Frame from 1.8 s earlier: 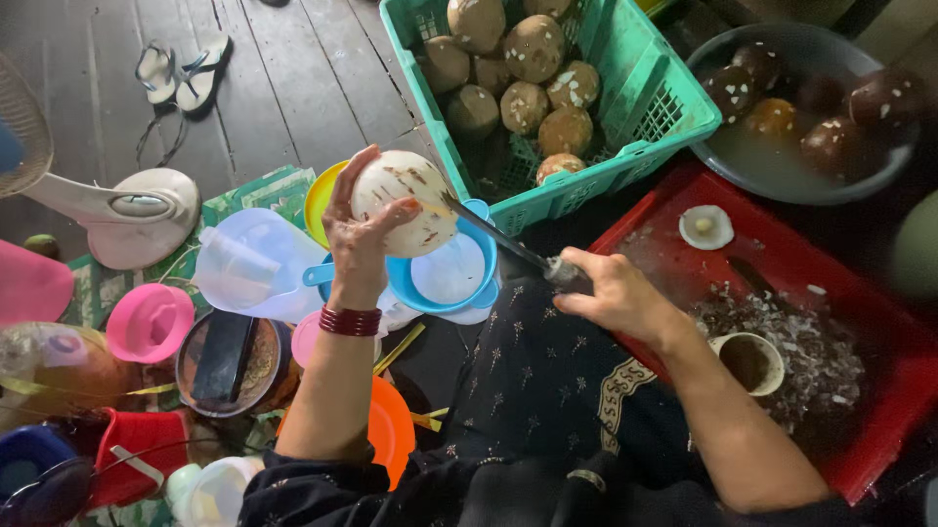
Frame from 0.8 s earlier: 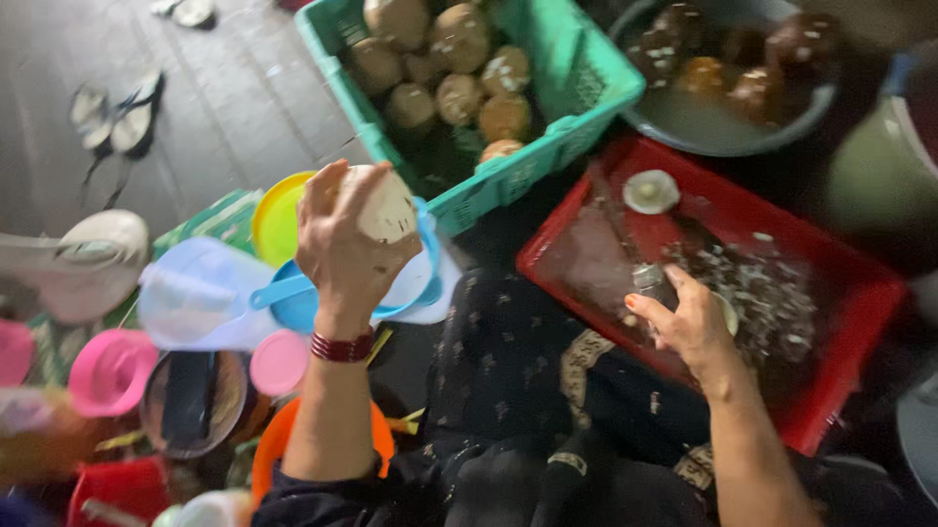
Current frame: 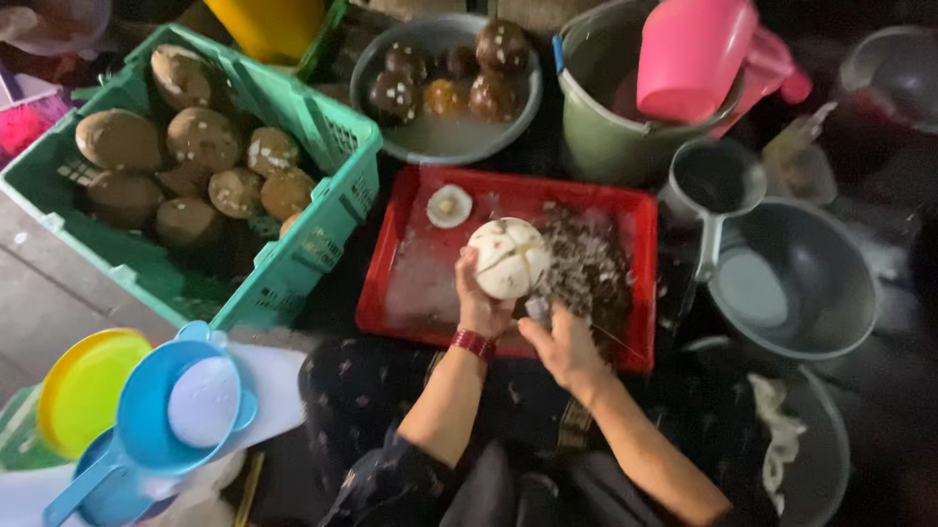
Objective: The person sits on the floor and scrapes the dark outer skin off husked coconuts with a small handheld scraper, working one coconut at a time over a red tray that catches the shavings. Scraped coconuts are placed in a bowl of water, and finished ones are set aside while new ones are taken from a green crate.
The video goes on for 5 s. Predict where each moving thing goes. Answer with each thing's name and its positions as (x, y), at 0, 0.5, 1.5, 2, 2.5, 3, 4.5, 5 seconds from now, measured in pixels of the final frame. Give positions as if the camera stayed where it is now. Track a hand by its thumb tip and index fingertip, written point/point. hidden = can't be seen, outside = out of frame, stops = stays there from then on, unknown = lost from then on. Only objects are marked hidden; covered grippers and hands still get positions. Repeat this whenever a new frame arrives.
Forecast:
peeled white coconut: (507, 258) (478, 234) (435, 59) (438, 76) (428, 61) (448, 60) (788, 398) (895, 460)
large knife: (538, 300) (530, 263) hidden hidden hidden (570, 278) stops
left hand: (463, 243)/(491, 225) (444, 226)/(468, 213) (436, 55)/(422, 53) (452, 58)/(422, 83) (449, 86)/(427, 39) (440, 100)/(443, 62) (718, 394)/(737, 394) (829, 405)/(826, 340)
right hand: (517, 321)/(529, 309) (528, 299)/(529, 290) (457, 59)/(460, 71) (450, 68)/(447, 46) (438, 88)/(420, 35) (500, 66)/(465, 58) (831, 389)/(836, 362) (768, 512)/(766, 523)

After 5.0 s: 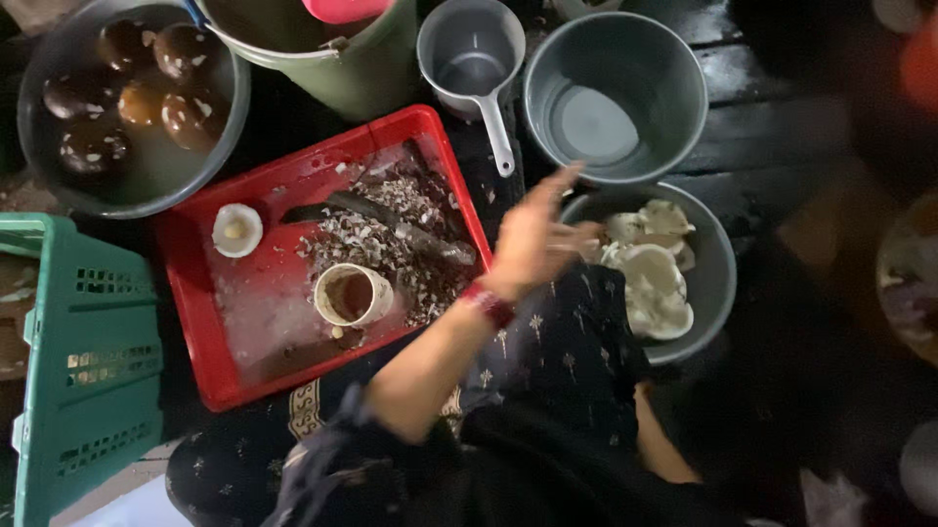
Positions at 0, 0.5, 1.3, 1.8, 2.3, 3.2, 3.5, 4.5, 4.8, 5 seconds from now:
grey basin of white coconut pieces: (648, 272) (648, 272) (681, 227) (726, 135) (726, 135) (726, 135) hidden hidden hidden hidden
empty grey basin: (616, 98) (616, 98) (616, 98) (598, 40) (599, 76) (578, 115) stops
large brown coconut: (192, 119) (192, 119) (192, 119) (192, 119) (192, 119) (192, 119) (192, 119) (139, 80) (206, 192) (214, 223)
left hand: (592, 234)/(571, 171) (387, 240)/(375, 220) (283, 225)/(269, 209) (239, 218)/(220, 207) (254, 222)/(236, 209) (131, 296)/(108, 283) (128, 259)/(106, 242) (119, 242)/(100, 227) (106, 227)/(104, 217) (136, 217)/(100, 211)
right hand: (633, 332)/(642, 338) (619, 300)/(622, 303) (632, 269)/(640, 278) (596, 52)/(590, 67) (581, 127)/(605, 128) (475, 77)/(481, 51) (148, 132)/(116, 106) (23, 32)/(39, 73) (125, 203)/(112, 175) (155, 238)/(117, 211)

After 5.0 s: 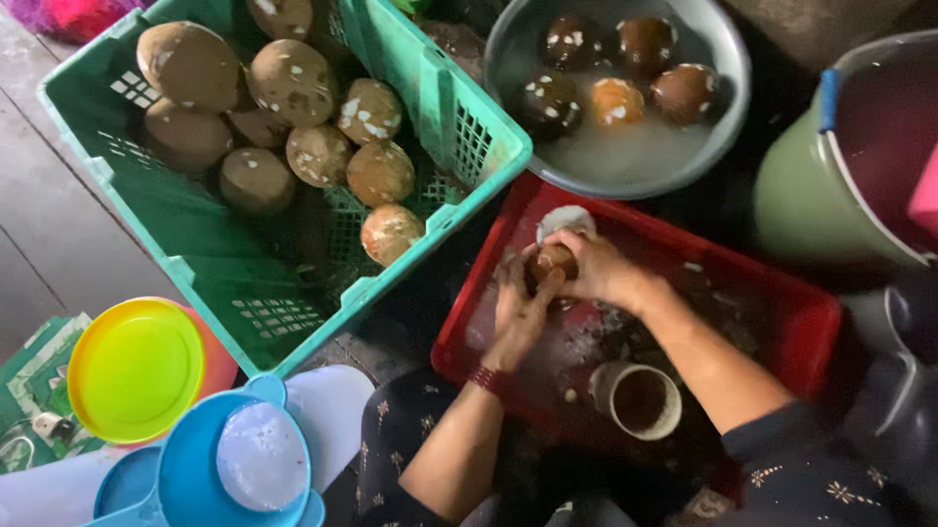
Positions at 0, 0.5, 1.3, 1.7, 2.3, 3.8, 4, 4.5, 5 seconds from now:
large knife: (686, 384) (686, 384) (686, 384) (686, 384) (686, 384) (686, 384) (686, 384) (712, 374) (746, 330)
large brown coconut: (553, 268) (576, 285) (594, 326) stops
dark brown coconut: (550, 104) (541, 98) (538, 266) (539, 267) (539, 285) (502, 324) stops
orange coconut: (616, 102) (616, 102) (616, 102) (593, 144) (624, 121) (526, 259) stops
reddish brown coconut: (684, 92) (684, 92) (684, 92) (684, 92) hidden (662, 314) (635, 402) (660, 426) (651, 422)
left hand: (568, 269)/(537, 229) (578, 290)/(556, 246) (518, 246)/(510, 230) (563, 266)/(540, 245) (548, 268)/(533, 254) (595, 351)/(583, 294) (684, 470)/(661, 374) (695, 509)/(687, 423) (689, 509)/(661, 408)
right hand: (549, 283)/(544, 236) (543, 124)/(523, 71) (541, 284)/(544, 223) (580, 170)/(576, 104) (664, 97)/(638, 89) (682, 363)/(716, 297) (749, 433)/(720, 390) (747, 455)/(763, 420) (749, 458)/(759, 444)

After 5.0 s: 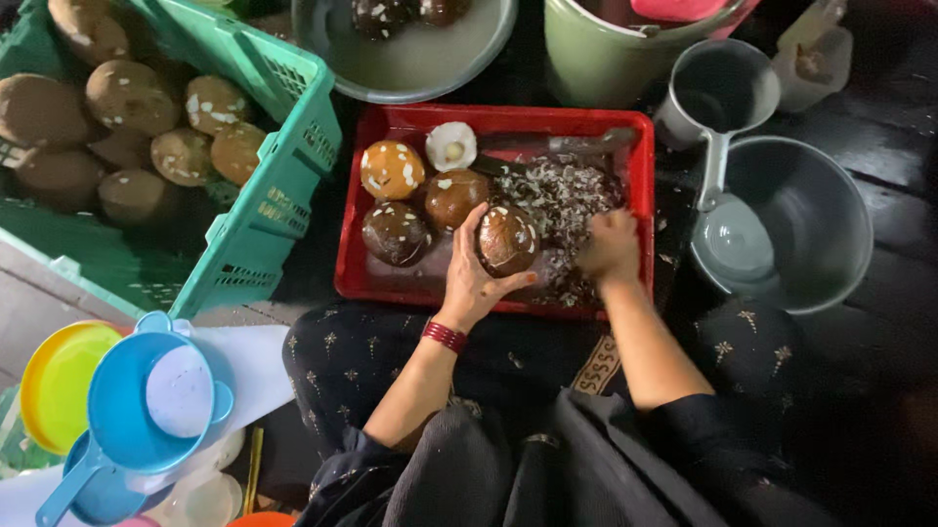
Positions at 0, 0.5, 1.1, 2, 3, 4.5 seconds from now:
small dark scraper: (491, 165) (491, 165) (491, 165) (577, 191) (540, 190) (530, 217)
left hand: (533, 275)/(481, 204) (448, 222)/(446, 207) (425, 206)/(419, 196) (522, 272)/(479, 200) (545, 275)/(498, 212) (537, 269)/(521, 210)
right hand: (586, 232)/(588, 218) (572, 227)/(572, 217) (567, 211)/(632, 153) (566, 207)/(561, 190) (543, 218)/(532, 211) (521, 207)/(512, 208)

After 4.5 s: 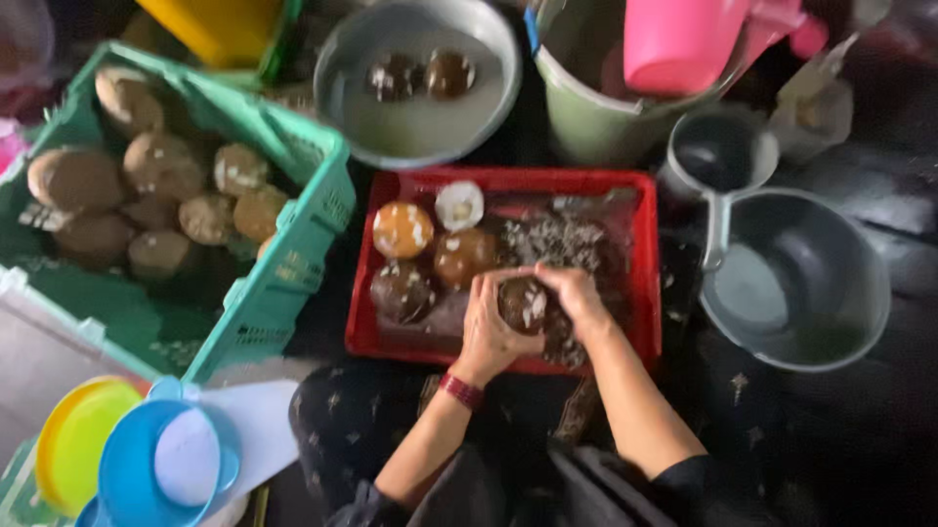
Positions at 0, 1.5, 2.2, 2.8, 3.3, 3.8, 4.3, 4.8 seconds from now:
small dark scraper: (535, 271) (529, 269) (497, 295) (536, 263) (550, 272) (506, 283) (508, 275) (499, 288)
left hand: (539, 332)/(521, 274) (545, 331)/(528, 276) (547, 304)/(529, 259) (544, 327)/(522, 271) (560, 337)/(528, 269) (551, 313)/(534, 258) (546, 310)/(527, 258) (547, 302)/(532, 257)
right hand: (521, 270)/(513, 270) (529, 275)/(516, 280) (534, 298)/(537, 277) (535, 263)/(528, 259) (544, 278)/(542, 275) (538, 284)/(540, 275) (533, 301)/(531, 279) (524, 293)/(525, 270)

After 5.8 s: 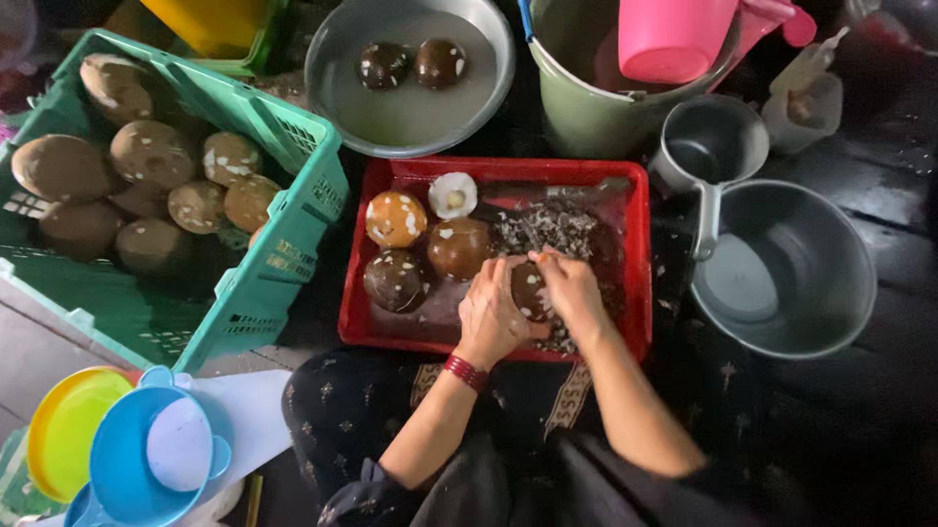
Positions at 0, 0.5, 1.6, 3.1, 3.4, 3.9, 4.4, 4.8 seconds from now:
right hand: (535, 256)/(525, 254) (553, 251)/(541, 260) (540, 245)/(525, 258) (553, 259)/(539, 261) (538, 256)/(523, 260) (535, 260)/(527, 258) (556, 251)/(542, 254) (527, 256)/(513, 261)

